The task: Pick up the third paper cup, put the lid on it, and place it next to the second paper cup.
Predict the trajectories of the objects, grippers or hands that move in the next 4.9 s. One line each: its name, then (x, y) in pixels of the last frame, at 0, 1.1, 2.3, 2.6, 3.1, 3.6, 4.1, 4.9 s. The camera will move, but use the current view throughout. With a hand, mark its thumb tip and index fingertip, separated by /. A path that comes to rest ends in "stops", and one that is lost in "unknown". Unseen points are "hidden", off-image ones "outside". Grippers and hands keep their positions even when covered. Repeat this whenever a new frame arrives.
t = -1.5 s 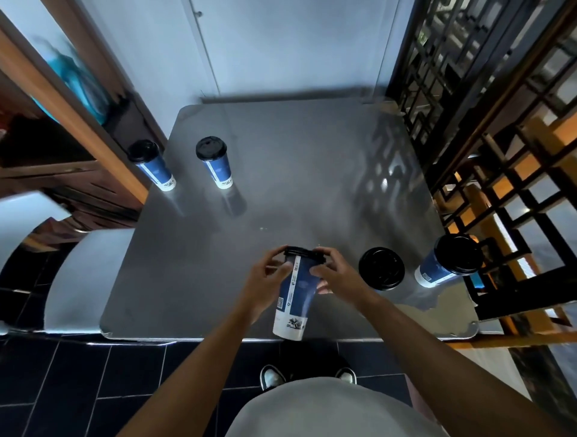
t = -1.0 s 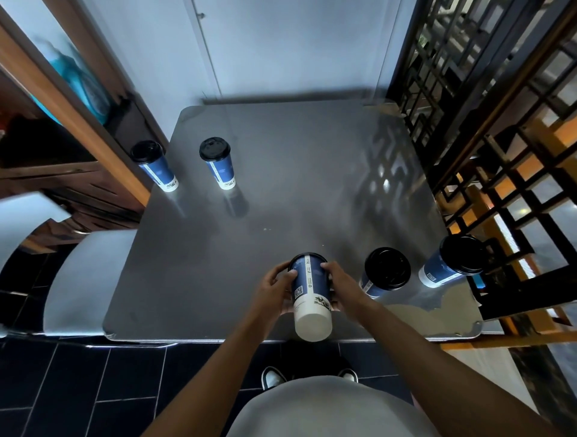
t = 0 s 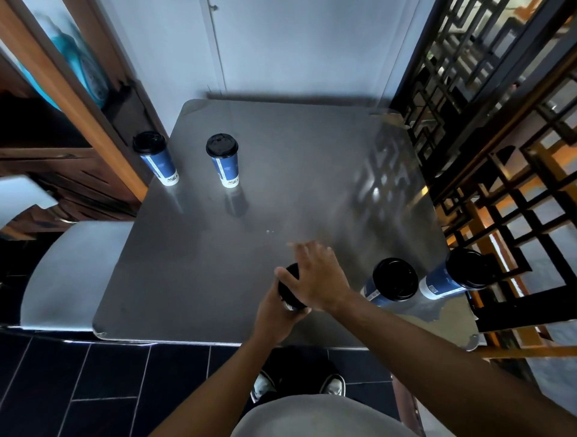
blue paper cup with black lid: (291, 290) (286, 286) (294, 307) (294, 310) (297, 301) (298, 272) (302, 276) (304, 272)
left hand: (311, 308)/(293, 276) (309, 298)/(304, 286) (305, 319)/(313, 304) (308, 314)/(322, 308) (308, 293)/(335, 300) (299, 244)/(303, 253) (300, 248)/(310, 261) (300, 244)/(291, 244)
right hand: (279, 268)/(291, 245) (275, 273)/(285, 259) (301, 271)/(290, 264) (302, 269)/(288, 262) (302, 244)/(286, 244) (314, 237)/(309, 230) stops

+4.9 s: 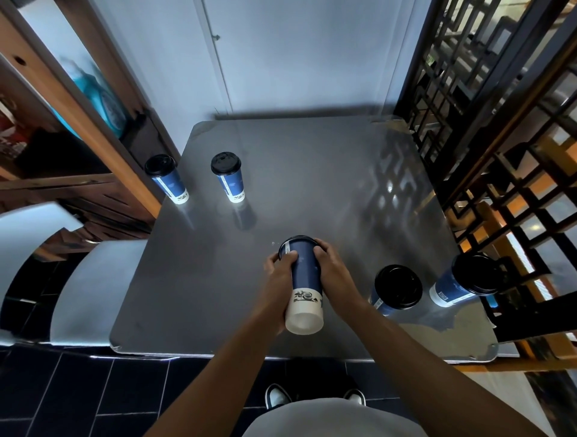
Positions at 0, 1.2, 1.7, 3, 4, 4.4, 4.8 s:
blue paper cup with black lid: (303, 283) (301, 293) (302, 291) (301, 286) (301, 269) (302, 269) (302, 279)
left hand: (298, 255)/(290, 255) (304, 258)/(293, 254) (304, 258)/(293, 254) (302, 254)/(307, 274) (288, 253)/(304, 271) (288, 255)/(309, 279) (291, 250)/(304, 273)
right hand: (314, 250)/(309, 242) (303, 250)/(293, 245) (302, 248)/(294, 241) (313, 247)/(307, 243) (317, 241)/(303, 250) (317, 242)/(304, 254) (316, 246)/(304, 256)

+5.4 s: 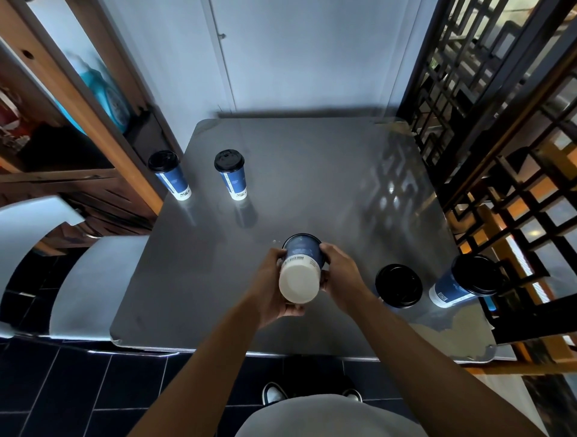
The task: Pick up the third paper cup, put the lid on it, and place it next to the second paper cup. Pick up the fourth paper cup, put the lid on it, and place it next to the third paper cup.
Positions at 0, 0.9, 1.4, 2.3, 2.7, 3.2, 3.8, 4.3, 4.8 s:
blue paper cup with black lid: (301, 266) (293, 267) (305, 278) (300, 272) (294, 270) (277, 248) (283, 202) (289, 168) (288, 171)
left hand: (288, 254)/(305, 270) (283, 252)/(303, 264) (296, 248)/(311, 266) (287, 257)/(300, 265) (282, 251)/(292, 258) (264, 246)/(272, 243) (280, 224)/(273, 204) (289, 189)/(280, 172) (286, 192)/(275, 178)
right hand: (319, 247)/(311, 248) (315, 249)/(306, 250) (314, 250)/(304, 248) (312, 242)/(307, 237) (308, 241)/(302, 237) (276, 267)/(284, 256) (282, 223)/(291, 209) (287, 189)/(294, 175) (289, 190)/(302, 176)

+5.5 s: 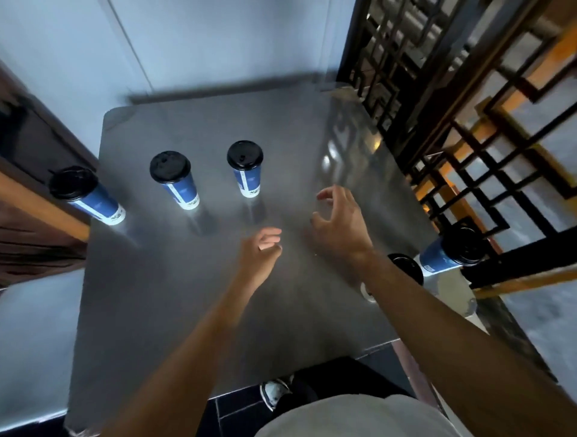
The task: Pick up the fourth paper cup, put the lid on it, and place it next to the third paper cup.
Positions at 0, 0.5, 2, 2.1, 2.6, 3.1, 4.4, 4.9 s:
blue paper cup with black lid: (397, 274) (397, 274) (395, 278) (392, 280) (390, 295) (377, 278) (370, 288) (368, 288)
left hand: (275, 251)/(279, 236) (356, 293)/(363, 263) (384, 255)/(382, 259) (380, 261)/(380, 264) (380, 271)/(379, 261) (403, 307)/(369, 269) unknown
right hand: (316, 213)/(321, 197) (418, 251)/(412, 245) (414, 259)/(417, 275) (412, 262)/(414, 276) (405, 265)/(398, 272) (420, 293)/(402, 267) (373, 303)/(364, 278) (374, 302)/(365, 282)

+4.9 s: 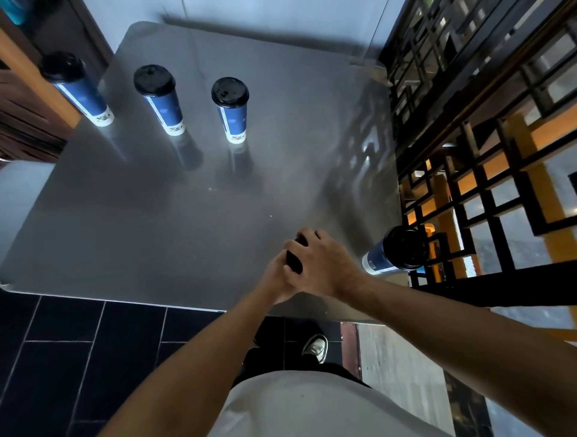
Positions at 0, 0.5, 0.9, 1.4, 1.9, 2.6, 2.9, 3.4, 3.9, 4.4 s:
blue paper cup with black lid: (298, 258) (299, 255) (304, 279) (309, 266) (308, 265) (308, 259) (309, 264) (313, 253) (311, 252) (312, 247)
right hand: (288, 266)/(292, 248) (284, 260)/(290, 236) (319, 221)/(302, 229) (328, 225)/(307, 232) (312, 236)/(302, 240) (315, 235)/(301, 244) (313, 238)/(297, 246) (323, 236)/(299, 243) (326, 229)/(304, 240) (325, 233)/(308, 237)

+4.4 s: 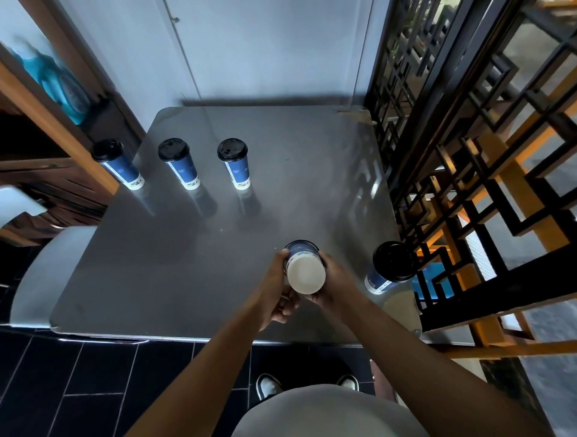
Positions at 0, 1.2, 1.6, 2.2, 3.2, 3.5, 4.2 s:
blue paper cup with black lid: (304, 267) (302, 266) (307, 271) (305, 261) (296, 251) (297, 253) (301, 255)
left hand: (285, 250)/(300, 294) (290, 253)/(301, 282) (283, 258)/(288, 279) (290, 244)/(295, 277) (282, 236)/(302, 259) (283, 242)/(298, 267) (284, 236)/(301, 259)
right hand: (317, 254)/(304, 261) (317, 246)/(301, 258) (318, 251)/(305, 263) (320, 255)/(312, 246) (311, 246)/(301, 243) (311, 242)/(300, 248) (315, 235)/(304, 240)

